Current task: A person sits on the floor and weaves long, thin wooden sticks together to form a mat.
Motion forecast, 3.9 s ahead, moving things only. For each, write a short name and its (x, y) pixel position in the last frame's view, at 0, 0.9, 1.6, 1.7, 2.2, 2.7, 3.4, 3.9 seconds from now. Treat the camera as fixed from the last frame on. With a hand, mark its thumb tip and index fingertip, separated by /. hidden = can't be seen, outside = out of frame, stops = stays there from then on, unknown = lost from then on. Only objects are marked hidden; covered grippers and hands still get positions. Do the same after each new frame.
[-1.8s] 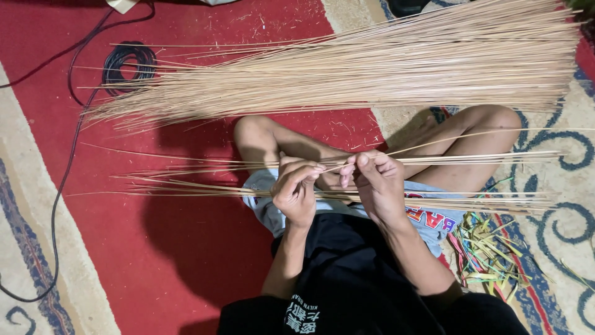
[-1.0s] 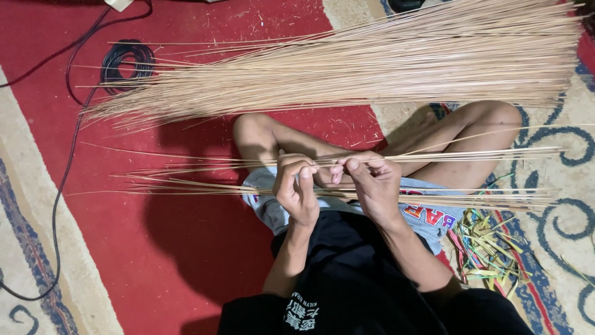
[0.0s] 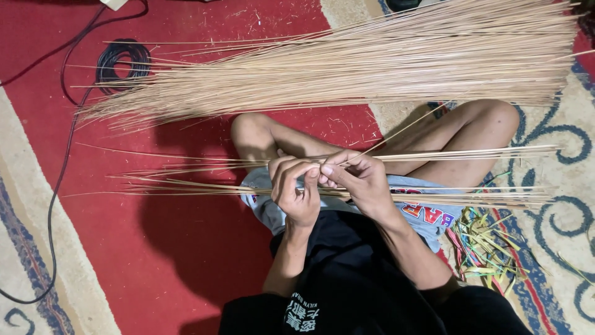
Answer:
long thin wooden stick: (435, 110) (443, 115) (450, 144) (451, 139) (441, 130) (444, 153) (443, 157) (416, 160)
left hand: (314, 166)/(317, 166) (305, 163)/(311, 165) (311, 166)/(323, 164) (314, 166)/(326, 165) (316, 165)/(328, 165) (313, 159)/(329, 160) (319, 157)/(337, 154) (315, 157)/(334, 154)
right hand: (322, 168)/(322, 171) (342, 163)/(337, 142) (333, 170)/(336, 160) (334, 166)/(334, 161) (346, 156)/(341, 163) (347, 156)/(346, 142) (354, 153)/(349, 141) (367, 154)/(359, 145)

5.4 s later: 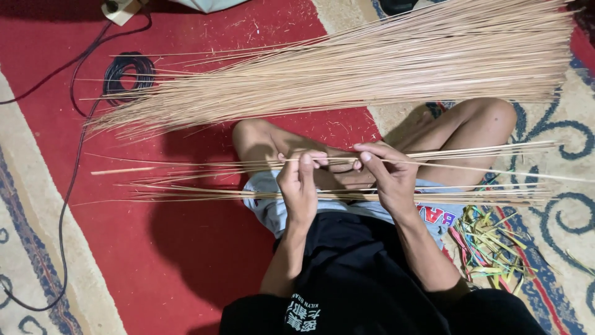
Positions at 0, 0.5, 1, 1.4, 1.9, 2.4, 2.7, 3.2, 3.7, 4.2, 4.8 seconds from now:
long thin wooden stick: (367, 159) (349, 160) (348, 160) (348, 162) (345, 158) (347, 162) (349, 160) (349, 161) (348, 159) (348, 166) (335, 163)
left hand: (306, 153)/(324, 155) (312, 156)/(330, 157) (310, 156)/(326, 158) (308, 157)/(322, 161) (308, 156)/(327, 157) (317, 161)/(337, 163) (311, 158)/(330, 160) (316, 160)/(334, 161) (323, 162)/(337, 155) (329, 166)/(345, 165) (323, 159)/(337, 161)
right hand: (361, 154)/(356, 147) (365, 152)/(362, 141) (366, 154)/(364, 142) (357, 156)/(357, 147) (361, 153)/(353, 143) (359, 157)/(351, 146) (370, 157)/(360, 146) (368, 155)/(359, 148) (370, 153)/(365, 147) (346, 165)/(356, 142) (364, 159)/(358, 152)

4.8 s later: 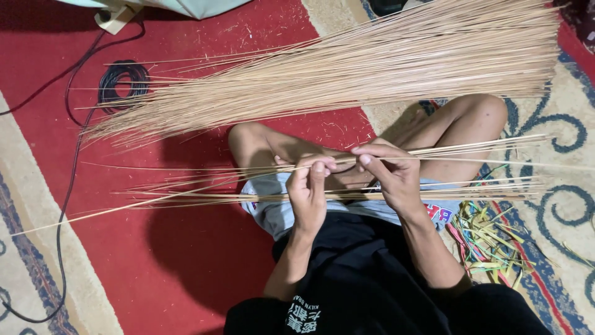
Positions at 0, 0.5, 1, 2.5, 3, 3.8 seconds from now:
long thin wooden stick: (330, 162) (334, 159) (325, 162) (312, 163) (318, 161) (310, 158)
left hand: (318, 159)/(332, 160) (311, 157)/(326, 157) (323, 158)/(336, 158) (343, 168)/(336, 152) (324, 156)/(335, 154) (318, 155)/(326, 151)
right hand: (359, 158)/(352, 151) (377, 151)/(372, 134) (373, 154)/(369, 142) (386, 148)/(381, 140) (378, 148)/(379, 135) (386, 140)/(384, 131)

